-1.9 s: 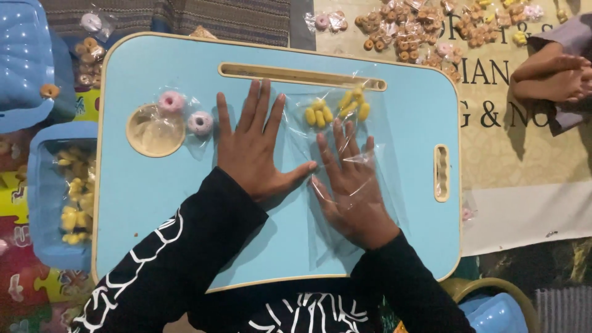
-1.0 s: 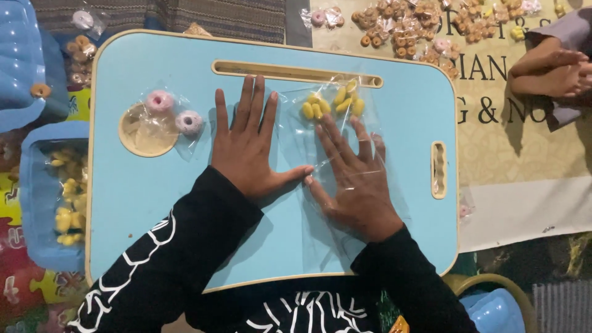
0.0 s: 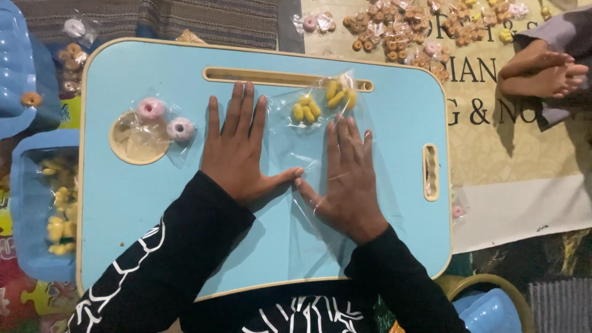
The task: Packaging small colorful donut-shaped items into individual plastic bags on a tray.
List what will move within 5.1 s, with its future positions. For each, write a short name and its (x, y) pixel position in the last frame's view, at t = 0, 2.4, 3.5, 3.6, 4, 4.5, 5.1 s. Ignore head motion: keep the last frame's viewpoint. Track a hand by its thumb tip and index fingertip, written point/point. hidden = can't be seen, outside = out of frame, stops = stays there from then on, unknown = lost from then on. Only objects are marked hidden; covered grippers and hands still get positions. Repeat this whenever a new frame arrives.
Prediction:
large clear plastic bag: (324, 174) (326, 174) (326, 174) (326, 174) (326, 174) (326, 174) (349, 168)
small packet of yellow pieces: (305, 110) (308, 113) (308, 113) (308, 113) (308, 113) (308, 113) (319, 122)
small packet of yellow pieces: hidden hidden hidden hidden hidden (2, 205) (428, 197)
small packet of yellow pieces: hidden hidden hidden hidden hidden (60, 213) (410, 208)
left hand: (301, 175)/(260, 96) (183, 132)/(119, 85) (60, 241)/(53, 220) (57, 241)/(56, 219) (41, 243)/(27, 237) (41, 238)/(15, 218) (346, 232)/(338, 200)
right hand: (298, 180)/(331, 123) outside/(559, 320) (366, 295)/(373, 283) (372, 295)/(379, 284) (414, 273)/(416, 263) (488, 218)/(498, 206) (411, 195)/(410, 188)

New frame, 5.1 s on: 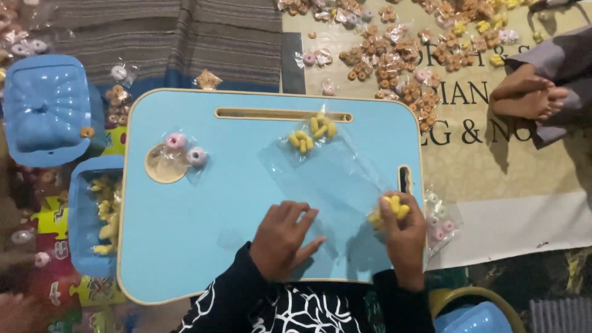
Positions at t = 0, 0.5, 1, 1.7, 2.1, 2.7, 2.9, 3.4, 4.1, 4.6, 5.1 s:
large clear plastic bag: (331, 180) (310, 174) (293, 175) (301, 173) (292, 177) (293, 177) (291, 175) (298, 170) (305, 175) (300, 175) (294, 176)
small packet of yellow pieces: (301, 142) (285, 133) (281, 126) (284, 124) (282, 128) stops
small packet of yellow pieces: (323, 127) (308, 118) (308, 122) (311, 116) (309, 119) (309, 119) (301, 115) stops
small packet of yellow pieces: (396, 207) (418, 147) (405, 163) (315, 212) (314, 188) (319, 167) (315, 154) (318, 154) (317, 142) (313, 151) (313, 151)
small packet of yellow pieces: (378, 217) (399, 150) (361, 161) (361, 161) (361, 161) (361, 161) (361, 161) (361, 161) (361, 161) (361, 161) (369, 162)
left hand: (321, 236)/(314, 208) (330, 231)/(321, 202) (288, 226)/(287, 220) (304, 227)/(303, 215) (303, 235)/(306, 220) (299, 232)/(303, 209) (307, 229)/(308, 206) (330, 224)/(338, 201) (292, 177)/(281, 150) (266, 169)/(263, 135) (297, 225)/(295, 215)
right hand: (381, 205)/(381, 199) (400, 144)/(410, 129) (389, 165)/(394, 144) (316, 248)/(324, 216) (305, 229)/(310, 190) (304, 208)/(315, 170) (296, 194)/(312, 157) (302, 196)/(309, 163) (298, 185)/(310, 152) (325, 270)/(314, 247) (370, 179)/(370, 164)

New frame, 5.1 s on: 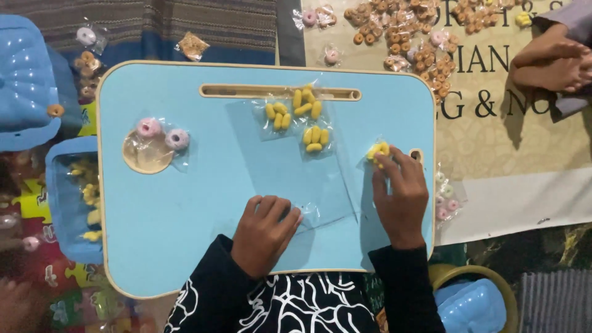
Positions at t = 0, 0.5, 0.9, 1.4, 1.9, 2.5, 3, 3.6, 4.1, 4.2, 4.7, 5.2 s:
large clear plastic bag: (294, 165) (292, 165) (281, 168) (277, 171) (279, 167) (278, 163) (280, 163) (285, 167) stops
small packet of yellow pieces: (278, 116) (272, 114) (256, 118) stops
small packet of yellow pieces: (306, 103) (301, 100) (284, 101) (279, 100) (284, 98) stops
small packet of yellow pieces: (315, 139) (311, 136) (295, 138) (293, 136) (295, 138) (293, 133) (297, 133) (301, 128) stops
small packet of yellow pieces: (378, 153) (317, 222) (280, 168) (269, 162) (269, 165) (262, 149) (267, 148) (273, 138) stops
left hand: (297, 220)/(295, 210) (297, 220)/(298, 210) (299, 219)/(299, 208) (259, 190)/(247, 165) (255, 185)/(240, 157) (253, 184)/(246, 155) (254, 185)/(254, 157) (215, 173)/(202, 145) (200, 153)/(165, 119) (194, 150)/(170, 121) (186, 150)/(170, 125) (187, 149)/(171, 123)
right hand: (378, 170)/(379, 155) (326, 247)/(321, 230) (286, 214)/(282, 178) (293, 197)/(276, 162) (279, 203)/(281, 159) (268, 198)/(272, 152) (266, 199)/(268, 152) (313, 279)/(304, 244) (372, 183)/(374, 175) (373, 184)/(374, 176) (374, 178)/(373, 171) (375, 175)/(374, 168)

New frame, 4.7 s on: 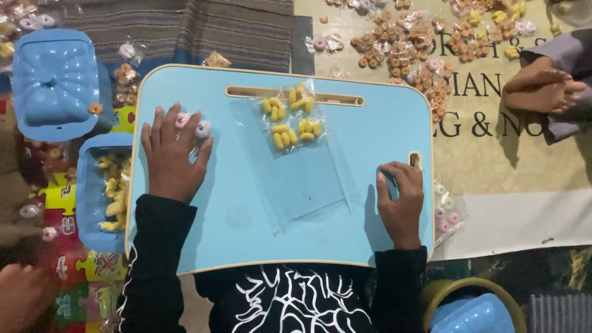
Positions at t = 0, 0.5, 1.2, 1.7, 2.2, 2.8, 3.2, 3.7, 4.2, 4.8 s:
large clear plastic bag: (296, 159) (296, 159) (296, 159) (296, 159) (296, 159) (303, 148) (302, 148) (298, 146) (295, 158) (295, 158)
small packet of yellow pieces: (274, 108) (274, 108) (274, 108) (274, 108) (274, 108) (286, 103) (286, 102) (281, 101) (278, 112) (278, 112)
left hand: (211, 141)/(200, 118) (212, 140)/(201, 116) (212, 139)/(200, 116) (258, 146)/(246, 108) (320, 53)/(323, 46) (299, 65)/(294, 65) (299, 64)/(293, 64) (301, 54)/(297, 40) (201, 97)/(203, 85) (133, 196)/(131, 183)
right hand: (379, 173)/(379, 168) (380, 171)/(380, 166) (380, 172)/(380, 167) (338, 140)/(341, 121) (318, 58)/(312, 33) (299, 72)/(295, 58) (299, 71)/(296, 60) (300, 67)/(295, 58) (378, 74)/(354, 60) (420, 177)/(412, 168)

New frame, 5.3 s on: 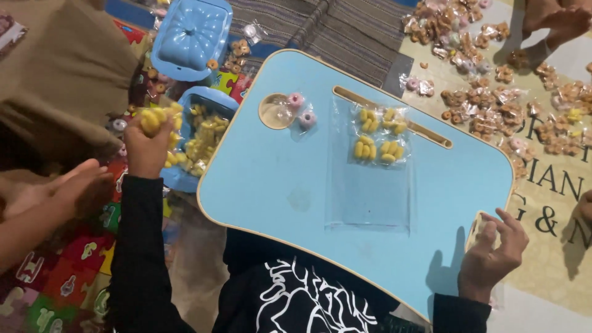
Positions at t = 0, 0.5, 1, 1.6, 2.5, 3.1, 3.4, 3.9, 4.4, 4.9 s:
large clear plastic bag: (372, 166) (372, 166) (372, 166) (373, 164) (377, 165) (378, 162) (376, 168) (373, 162) (369, 153) (371, 155)
small packet of yellow pieces: (394, 121) (394, 121) (394, 121) (394, 121) (394, 121) (394, 121) (400, 122) (401, 111) stops
small packet of yellow pieces: hidden hidden hidden (471, 223) (394, 209) (394, 204) (400, 179) (401, 167) stops
small packet of yellow pieces: hidden hidden hidden hidden (446, 261) (446, 237) (446, 237) (446, 237) (454, 236) (463, 235)
small packet of yellow pieces in a row: (155, 118) (434, 216) (471, 228) (450, 203) (434, 233) (444, 189) stops
small packet of yellow pieces: (173, 118) (446, 184) (489, 212) (458, 165) stops
left hand: (171, 124)/(165, 120) (428, 220)/(436, 202) (429, 246)/(444, 225) (376, 212)/(374, 207) (384, 213)/(389, 204) (376, 209)/(379, 203) (381, 214)/(385, 206) (352, 212)/(361, 188) (349, 208)/(375, 189) (368, 206)/(372, 197)
right hand: (489, 225)/(482, 217) (430, 225)/(416, 189) (480, 229)/(483, 217) (456, 206)/(465, 207) (430, 239)/(442, 237) (391, 246)/(396, 231) (370, 218)/(386, 185) (368, 214)/(389, 185) (431, 222)/(435, 201) (439, 232)/(478, 211)

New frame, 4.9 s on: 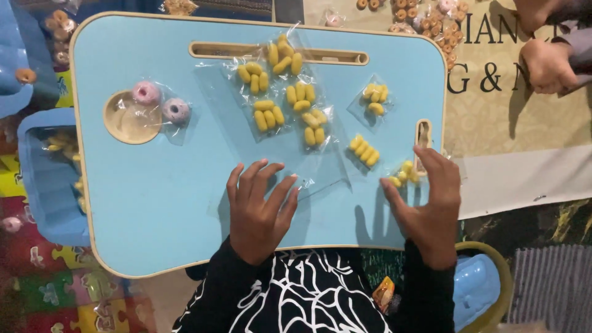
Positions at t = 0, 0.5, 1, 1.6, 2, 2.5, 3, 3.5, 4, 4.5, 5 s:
large clear plastic bag: (278, 125) (278, 132) (281, 135) (278, 143) (279, 140) (274, 141) (272, 141) (273, 143) (275, 142) (274, 145) (277, 154)
small packet of yellow pieces: (253, 77) (253, 77) (253, 77) (253, 77) (253, 77) (253, 77) (253, 77) (253, 77) (253, 77) (253, 77) (240, 102)
small packet of yellow pieces: (284, 57) (284, 57) (284, 57) (284, 57) (284, 57) (284, 57) (284, 57) (284, 57) (284, 57) (284, 57) (271, 82)
small packet of yellow pieces: (301, 96) (301, 96) (301, 96) (301, 96) (301, 96) (301, 96) (301, 96) (301, 96) (301, 96) (301, 96) (288, 121)
small packet of yellow pieces: (268, 115) (268, 115) (268, 115) (268, 115) (268, 115) (268, 115) (268, 115) (268, 115) (268, 115) (268, 115) (256, 136)
small packet of yellow pieces: (314, 128) (314, 128) (314, 128) (316, 134) (316, 136) (314, 136) (310, 136) (313, 140) (311, 145) (311, 145) (311, 152)
small packet of yellow pieces: (404, 174) (346, 211) (300, 164) (284, 146) (286, 149) (284, 149) (277, 146) (278, 141) (278, 147) (278, 147) (279, 159)
left hand: (296, 187)/(295, 177) (302, 201)/(306, 188) (301, 205)/(304, 187) (301, 207)/(302, 188) (301, 206)/(302, 188) (299, 205)/(301, 186) (262, 174)/(243, 139) (259, 170)/(251, 139) (200, 203)/(188, 185) (261, 210)/(267, 189) (251, 216)/(260, 193)
right hand: (379, 183)/(411, 147) (353, 226)/(358, 210) (312, 211)/(307, 184) (291, 198)/(291, 152) (287, 204)/(284, 157) (287, 195)/(282, 148) (276, 204)/(278, 157) (273, 199)/(271, 154) (464, 216)/(459, 193) (420, 195)/(442, 169) (332, 187)/(340, 176)

